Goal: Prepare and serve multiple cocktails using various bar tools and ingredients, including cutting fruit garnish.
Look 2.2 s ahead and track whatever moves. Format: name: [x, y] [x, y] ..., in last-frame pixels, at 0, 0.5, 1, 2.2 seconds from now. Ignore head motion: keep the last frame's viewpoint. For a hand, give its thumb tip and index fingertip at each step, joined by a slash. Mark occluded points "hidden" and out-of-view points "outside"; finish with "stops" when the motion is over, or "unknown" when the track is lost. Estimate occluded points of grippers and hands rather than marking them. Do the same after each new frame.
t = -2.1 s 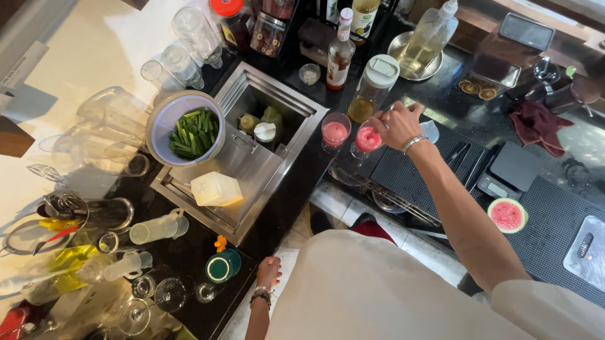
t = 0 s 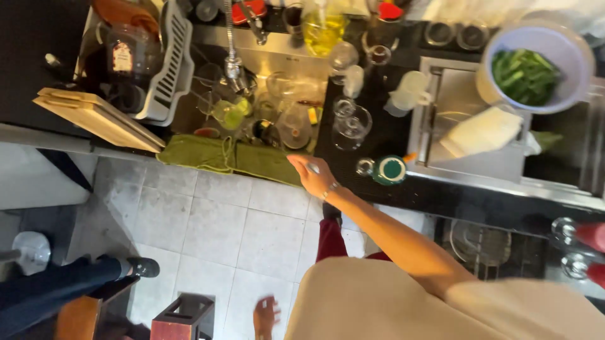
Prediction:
white square squeeze bottle: [482, 132] [482, 132] [482, 132] [498, 138]
steel sliding lid: [477, 123] [477, 123] [477, 123] [487, 139]
right hand: [293, 162]/[289, 157] [272, 151]/[272, 126] [493, 272]/[492, 261] [504, 152]/[507, 162]

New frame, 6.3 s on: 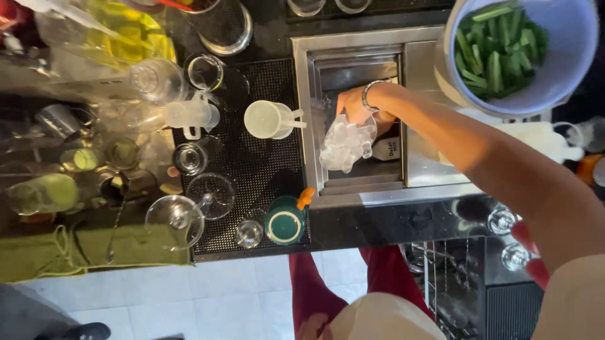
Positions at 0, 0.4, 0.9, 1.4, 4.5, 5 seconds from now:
metal ice scoop: [348, 144] [376, 200] [552, 323] [579, 315] [351, 127] [370, 175]
left hand: [322, 327]/[318, 321] [359, 317]/[343, 285] outside outside unknown
right hand: [358, 129]/[349, 129] [411, 192]/[398, 180] outside/[553, 332] [576, 328]/[567, 320] [365, 114]/[352, 107] [412, 180]/[402, 160]

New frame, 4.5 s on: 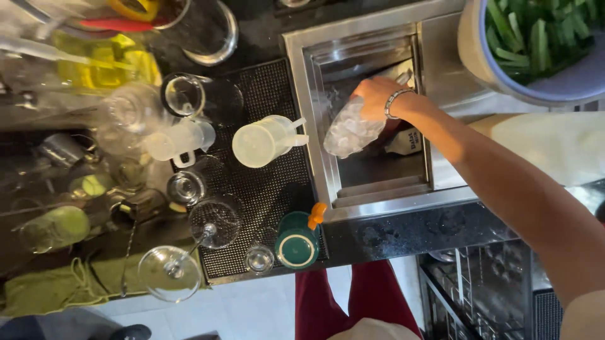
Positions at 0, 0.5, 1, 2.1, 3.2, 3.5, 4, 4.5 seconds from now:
metal ice scoop: [354, 127] [378, 188] [583, 292] outside outside outside outside outside
stemmed glass of pink drink: outside outside outside outside outside outside outside [597, 239]
right hand: [368, 111]/[354, 103] [428, 190]/[414, 166] outside/[586, 322] outside outside outside outside outside

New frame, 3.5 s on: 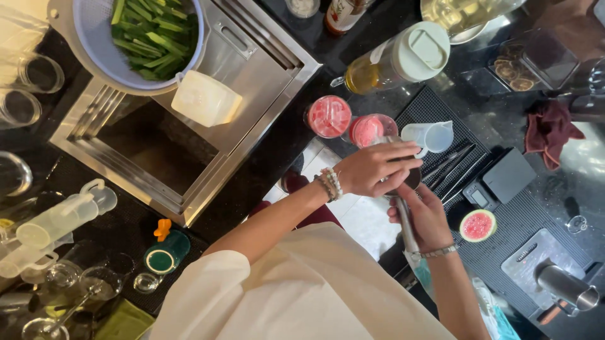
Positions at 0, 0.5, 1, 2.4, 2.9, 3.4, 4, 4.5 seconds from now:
metal ice scoop: [397, 165] [399, 178] [389, 184] [179, 109] [205, 123] [228, 136] [156, 128] [296, 176]
stemmed glass of pink drink: [328, 116] [333, 114] [339, 110] hidden hidden [329, 103] stops
left hand: [404, 173]/[418, 162] [337, 140]/[311, 97] [340, 135]/[315, 92] unknown
right hand: [404, 184]/[396, 187] [405, 198]/[406, 201] [396, 206]/[396, 205] [184, 116]/[181, 108] [214, 136]/[209, 133] [226, 126]/[223, 121] [170, 131]/[167, 130] [308, 203]/[300, 192]

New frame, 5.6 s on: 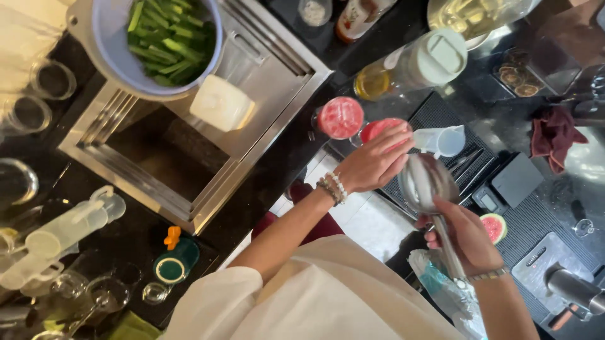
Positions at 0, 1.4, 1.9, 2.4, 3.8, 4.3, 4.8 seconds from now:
metal ice scoop: [427, 185] hidden [194, 144] [166, 187] [405, 160] [403, 163] [400, 177]
right hand: [439, 202]/[426, 212] [217, 141]/[218, 140] [183, 131]/[182, 128] [153, 164]/[150, 164] [409, 176]/[406, 176] [406, 178]/[404, 177] [400, 195]/[398, 191]

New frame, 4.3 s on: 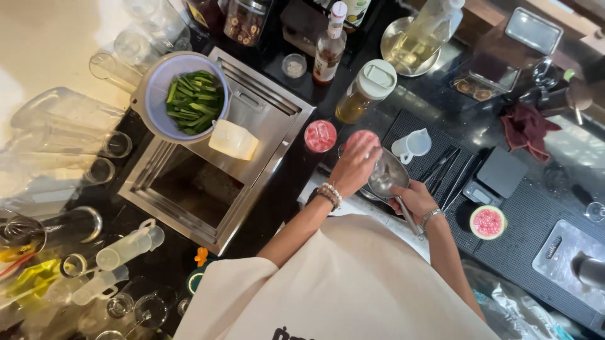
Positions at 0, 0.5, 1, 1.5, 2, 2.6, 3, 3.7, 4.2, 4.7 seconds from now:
metal ice scoop: [387, 176] [385, 187] [216, 208] [219, 202] [288, 201] [287, 195] [303, 198] [297, 204] [272, 203] [216, 202]
left hand: [372, 163]/[379, 150] [363, 187]/[375, 174] [205, 211]/[205, 198] [217, 222]/[211, 211] [254, 206]/[252, 200] [249, 218]/[252, 205] [247, 232]/[240, 221] [249, 255]/[235, 248] [223, 213]/[211, 206] [227, 203]/[232, 205]
right hand: [392, 188]/[390, 188] [388, 203]/[386, 200] [231, 212]/[229, 206] [229, 220]/[230, 194] [296, 216]/[299, 190] [292, 214]/[300, 195] [309, 216]/[315, 194] [305, 222]/[309, 199] [278, 218]/[283, 202] [255, 216]/[250, 208]

